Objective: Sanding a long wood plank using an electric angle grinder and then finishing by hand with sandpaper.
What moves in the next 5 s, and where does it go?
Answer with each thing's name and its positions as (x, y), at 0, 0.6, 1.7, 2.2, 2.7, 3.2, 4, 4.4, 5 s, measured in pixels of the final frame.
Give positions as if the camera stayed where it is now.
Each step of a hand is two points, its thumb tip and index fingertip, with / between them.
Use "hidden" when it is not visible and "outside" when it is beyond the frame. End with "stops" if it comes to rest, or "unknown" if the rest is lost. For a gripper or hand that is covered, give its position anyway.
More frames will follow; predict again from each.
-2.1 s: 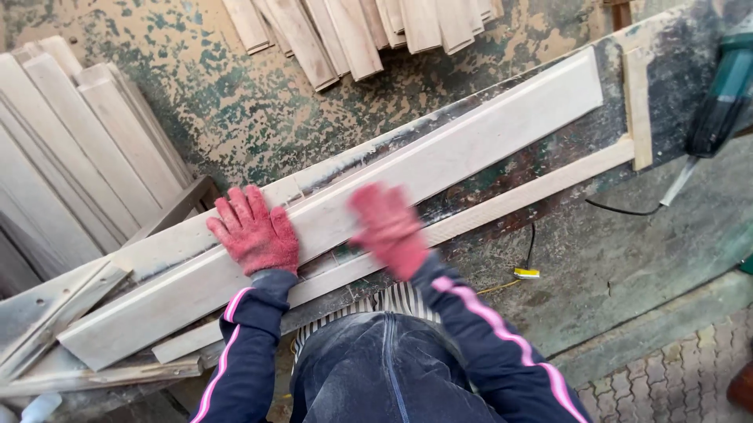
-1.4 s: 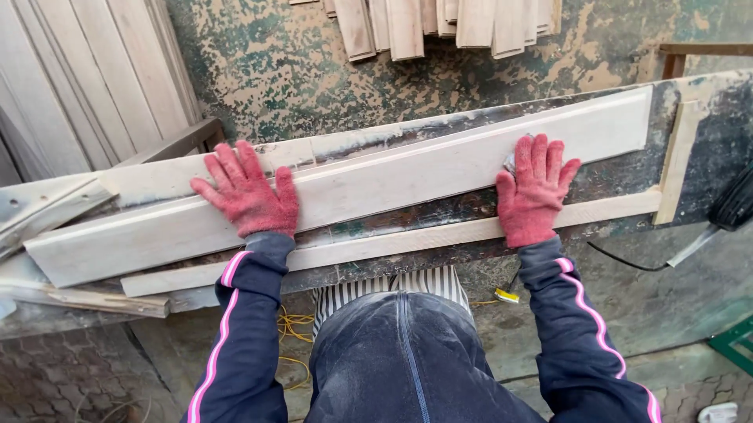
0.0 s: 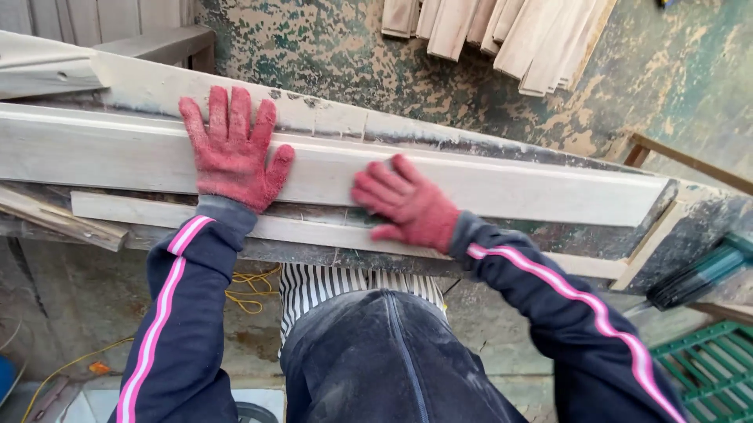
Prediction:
long pale wood plank: (318, 172) (316, 175) (347, 173) (343, 173) (341, 178) (341, 173) (334, 170) (336, 170) (340, 163)
left hand: (295, 145)/(272, 101) (289, 147)/(267, 99) (276, 143)/(258, 98) stops
right hand: (368, 241)/(351, 188) (389, 241)/(374, 191) (377, 177)/(408, 141) (385, 170)/(412, 138) (368, 187)/(389, 153) (401, 195)/(424, 167) (308, 211)/(330, 173) (361, 194)/(395, 164) (303, 215)/(312, 178)

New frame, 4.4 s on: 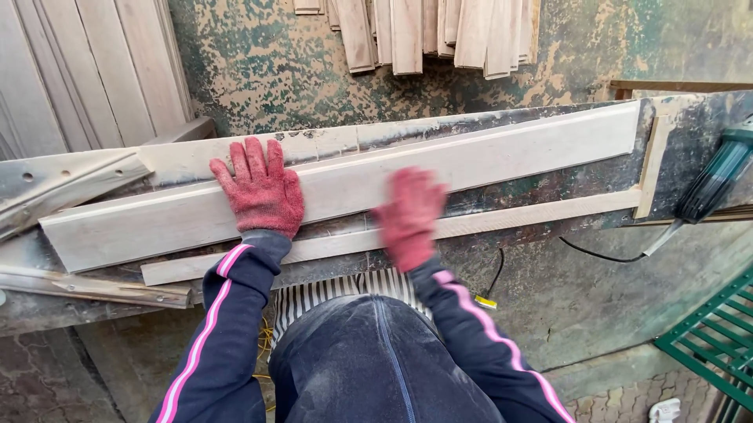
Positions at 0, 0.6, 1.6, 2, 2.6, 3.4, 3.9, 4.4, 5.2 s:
long pale wood plank: (347, 184) (350, 178) (358, 184) (383, 176) (441, 164) (454, 164) (447, 168) stops
left hand: (294, 172)/(273, 141) (296, 173)/(276, 143) (296, 170)/(277, 139) (306, 169)/(285, 134) (424, 153)/(405, 125) (447, 153)/(431, 119) (446, 153)/(426, 122) (446, 155)/(427, 121) (445, 161)/(422, 126)
right hand: (375, 204)/(396, 167) (330, 232)/(329, 197) (376, 200)/(382, 162) (364, 198)/(384, 155) (502, 161)/(530, 130) (582, 165)/(597, 145) (593, 179)/(619, 162) (642, 165)/(661, 159) (509, 188)/(540, 149)

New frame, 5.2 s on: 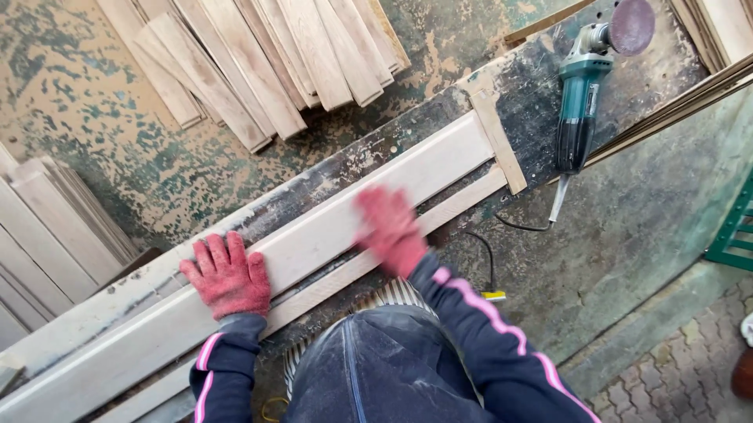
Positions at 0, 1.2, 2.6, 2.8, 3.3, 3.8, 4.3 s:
long pale wood plank: (278, 258) (268, 260) (258, 271) (219, 298) (148, 352) stops
left hand: (262, 254)/(234, 233) (261, 249)/(238, 228) (264, 251)/(234, 229) (215, 281)/(179, 267) (115, 370)/(64, 400) stops
right hand: (353, 235)/(357, 191) (435, 139)/(470, 113) (290, 281)/(285, 231) (292, 290)/(274, 254) (203, 378)/(167, 353) (302, 313)/(272, 281) (259, 344)/(225, 318)

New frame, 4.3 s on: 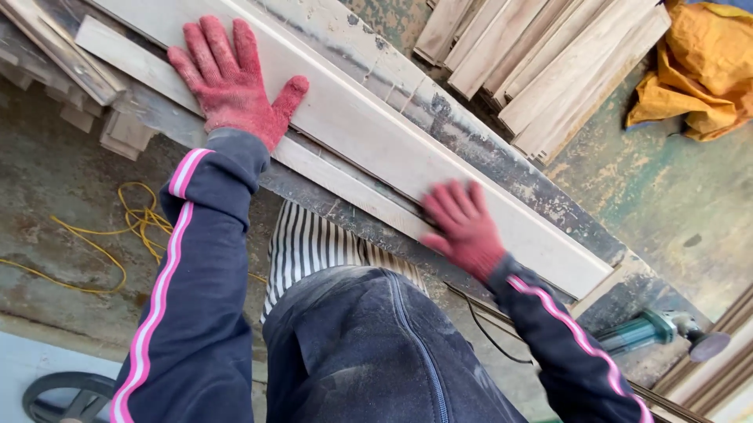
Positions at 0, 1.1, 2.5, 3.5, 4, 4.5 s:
long pale wood plank: (335, 114) (381, 123) (385, 137) (395, 142) (387, 141) (389, 135)
small piece of sandpaper: hidden hidden hidden (505, 228) (483, 213) (427, 174)
left hand: (305, 79)/(238, 20) (308, 80)/(233, 12) (291, 73)/(220, 19) (295, 77)/(230, 25) (291, 75)/(220, 26) (297, 71)/(226, 20)
right hand: (418, 241)/(423, 192) (399, 219)/(408, 166) (513, 217)/(542, 189) (443, 239)/(476, 209) (418, 234)/(450, 197) (364, 215)/(386, 167)

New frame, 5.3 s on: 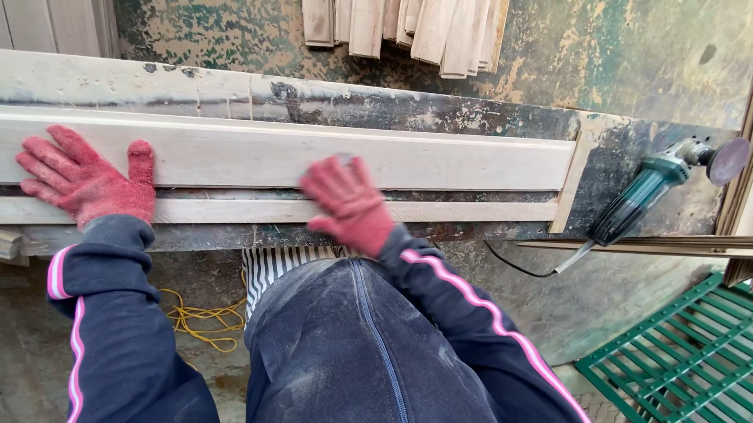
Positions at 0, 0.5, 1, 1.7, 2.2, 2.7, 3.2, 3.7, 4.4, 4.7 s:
long pale wood plank: (247, 156) (217, 159) (219, 177) (216, 160) (207, 162) (200, 158) (213, 148) (210, 157) (190, 155) (200, 168)
small piece of sandpaper: (342, 162) hidden hidden hidden outside (132, 139) (265, 147) (100, 127) outside outside
left hand: (142, 140)/(49, 128) (141, 143)/(47, 118) outside outside outside outside outside outside outside outside
right hand: (307, 225)/(300, 177) (459, 165)/(487, 138) (152, 191)/(173, 145) (147, 159)/(157, 113) outside (128, 146)/(130, 114) (239, 144)/(283, 132) outside outside outside

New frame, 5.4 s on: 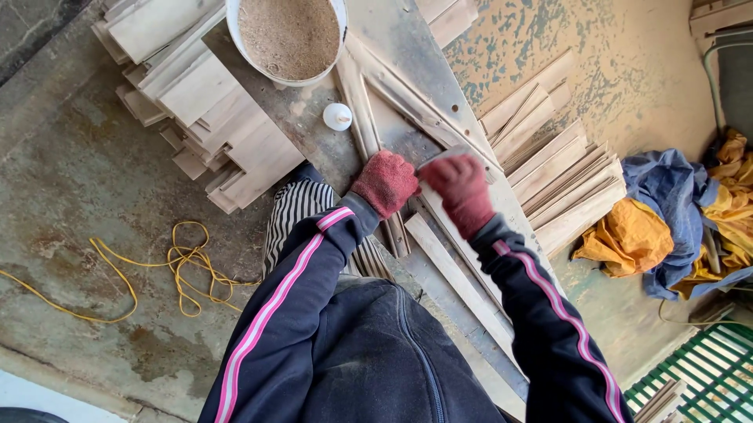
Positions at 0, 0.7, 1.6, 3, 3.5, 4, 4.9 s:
long pale wood plank: (500, 270) (508, 272) (503, 283) (508, 284) (503, 291) (504, 286) (524, 265)
small piece of sandpaper: (448, 156) (483, 146) (469, 155) (437, 171) (476, 166) (450, 158) (488, 166)
left hand: (413, 180)/(406, 183) (422, 193)/(410, 190) (423, 227)/(423, 214) (438, 245)/(434, 227) (437, 250)/(436, 225) (434, 246)/(433, 222) (413, 174)/(406, 163)
right hand: (427, 169)/(425, 173) (462, 155)/(459, 164) (461, 164)/(449, 169) (432, 192)/(423, 188) (485, 164)/(466, 168) (447, 175)/(429, 174) (491, 170)/(488, 166)

